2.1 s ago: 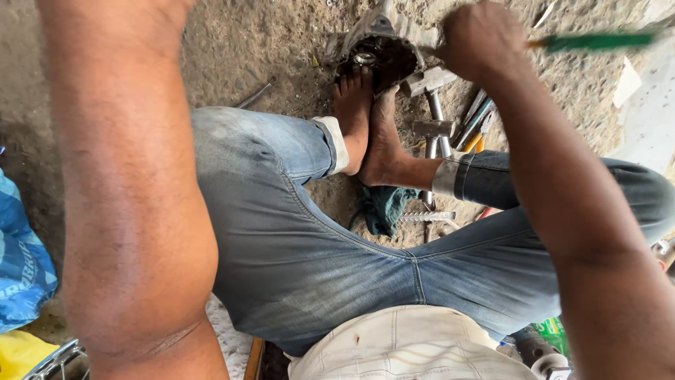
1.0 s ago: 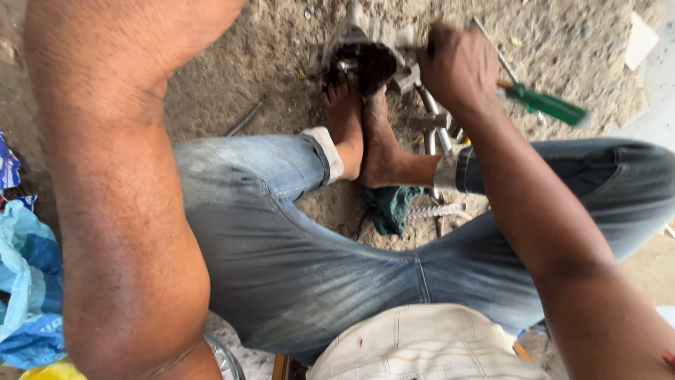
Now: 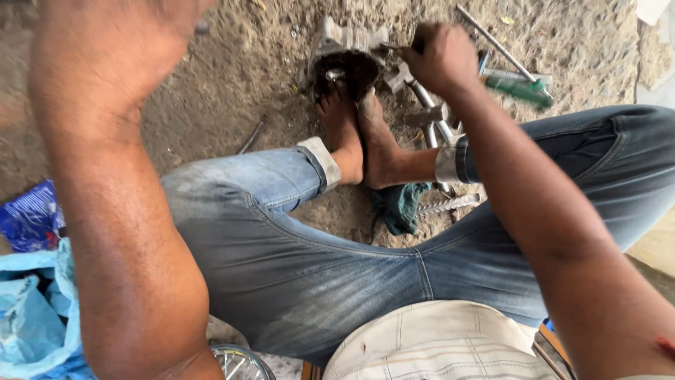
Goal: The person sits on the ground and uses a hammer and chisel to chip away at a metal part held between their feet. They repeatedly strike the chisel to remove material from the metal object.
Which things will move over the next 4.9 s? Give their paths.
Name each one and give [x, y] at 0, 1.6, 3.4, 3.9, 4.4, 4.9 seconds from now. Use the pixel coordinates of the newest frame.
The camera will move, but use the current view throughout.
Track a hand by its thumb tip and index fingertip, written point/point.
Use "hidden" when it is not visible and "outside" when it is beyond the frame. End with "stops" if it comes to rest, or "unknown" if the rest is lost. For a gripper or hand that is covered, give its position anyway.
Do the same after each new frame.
green-handled screwdriver: [468, 73] [479, 46] [499, 25] [500, 44] [477, 75] [459, 82]
right hand: [406, 49]/[419, 51] [397, 45]/[416, 47] [407, 50]/[424, 44] [407, 49]/[426, 43] [413, 66]/[424, 66] [395, 61]/[408, 61]

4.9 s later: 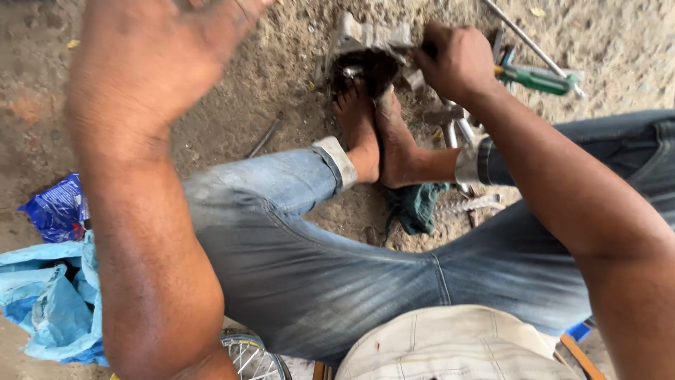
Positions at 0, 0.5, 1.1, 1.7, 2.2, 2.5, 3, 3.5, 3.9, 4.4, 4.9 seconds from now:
green-handled screwdriver: [483, 68] [473, 65] [466, 78] [452, 108] [445, 124] [416, 101] [419, 120] [426, 111] [423, 112] [393, 127] [397, 134]
metal engine casing: [367, 55] [367, 55] [369, 50] [359, 97] [352, 96] [363, 54] [368, 64] stops
left hand: [245, 11]/outside [265, 9]/outside [363, 79]/[364, 13] [351, 80]/[358, 58] [327, 70]/[348, 40] [341, 65]/[350, 4] [357, 84]/[355, 8] [360, 85]/[353, 10] [366, 74]/[357, 14] [359, 68]/[359, 9] [360, 63]/[358, 18]
right hand: [413, 47]/[427, 46] [407, 51]/[427, 53] [407, 48]/[421, 48] [439, 87]/[453, 87] [448, 84]/[436, 98] [404, 98]/[408, 89] [408, 106]/[407, 93] [411, 101]/[392, 79] [411, 97]/[398, 80] [394, 104]/[387, 82] [393, 111]/[385, 91]

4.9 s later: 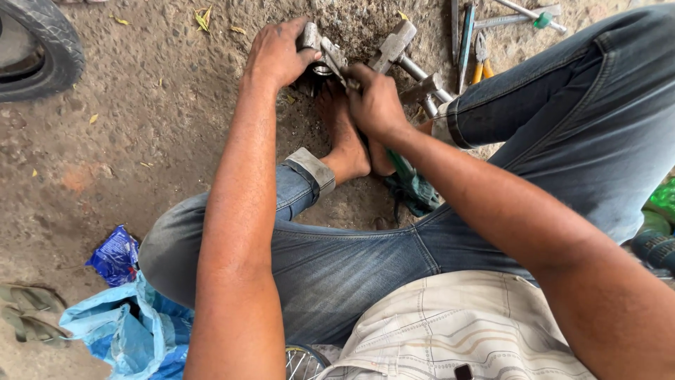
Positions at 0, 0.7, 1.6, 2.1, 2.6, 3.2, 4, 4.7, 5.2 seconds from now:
green-handled screwdriver: [369, 114] [363, 116] [363, 125] [393, 130] [391, 118] [381, 114] [387, 108] [372, 106] [388, 106]
metal engine casing: [323, 58] [314, 70] [322, 78] [332, 85] [339, 86] [352, 81] [346, 77] [358, 64] [366, 53]
left hand: [318, 61]/[306, 23] [305, 68]/[282, 43] [315, 99]/[298, 43] [309, 85]/[304, 53] [315, 100]/[301, 56] [330, 99]/[320, 64] [326, 112]/[316, 89] [331, 103]/[321, 81] [337, 80]/[335, 64]
right hand: [357, 94]/[346, 78] [344, 95]/[341, 80] [350, 114]/[352, 99] [364, 116]/[362, 93] [388, 111]/[362, 83] [377, 124]/[376, 101] [401, 131]/[410, 119] [394, 128]/[381, 114] [395, 134]/[408, 127]

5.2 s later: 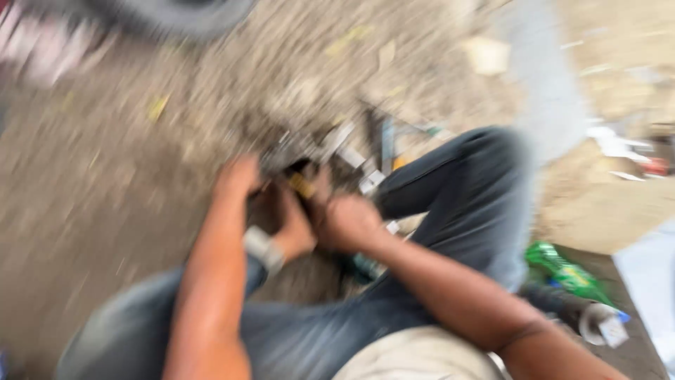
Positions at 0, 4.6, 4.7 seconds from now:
green-handled screwdriver: [311, 197] [314, 190] [325, 197]
metal engine casing: [287, 156] [264, 178] [264, 178]
right hand: [318, 220]/[328, 215] [339, 211]/[332, 203] [338, 213]/[334, 205]

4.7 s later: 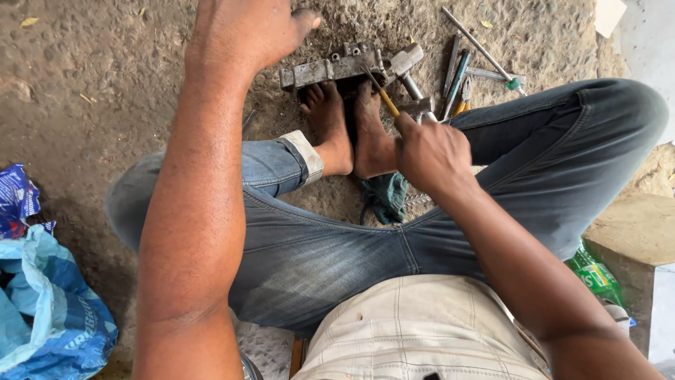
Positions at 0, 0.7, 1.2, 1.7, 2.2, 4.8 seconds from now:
green-handled screwdriver: [399, 116] [393, 123] [396, 123] [397, 111] [407, 87] hidden
left hand: [313, 21]/outside [314, 22]/outside [309, 43]/outside [310, 66]/[303, 8] [314, 49]/[306, 5] [270, 57]/[234, 34]
right hand: [408, 137]/[405, 128] [402, 140]/[402, 136] [404, 153]/[400, 134] [402, 138]/[399, 121] [420, 103]/[428, 94] unknown

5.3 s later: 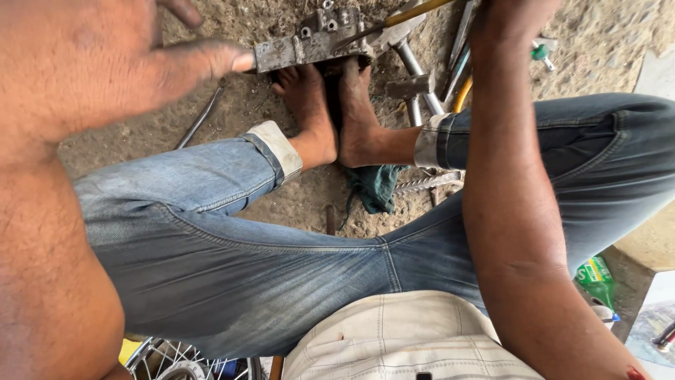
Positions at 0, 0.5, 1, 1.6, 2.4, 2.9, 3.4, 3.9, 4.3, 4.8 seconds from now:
green-handled screwdriver: hidden hidden [363, 112] [353, 97] [356, 101] [359, 113] [358, 131] [366, 136] [380, 104] [348, 118]
left hand: [233, 66]/[181, 20] [237, 63]/[199, 36] [240, 66]/[189, 46] [258, 66]/[221, 42] [266, 77]/[216, 41] [260, 76]/[234, 9] unknown

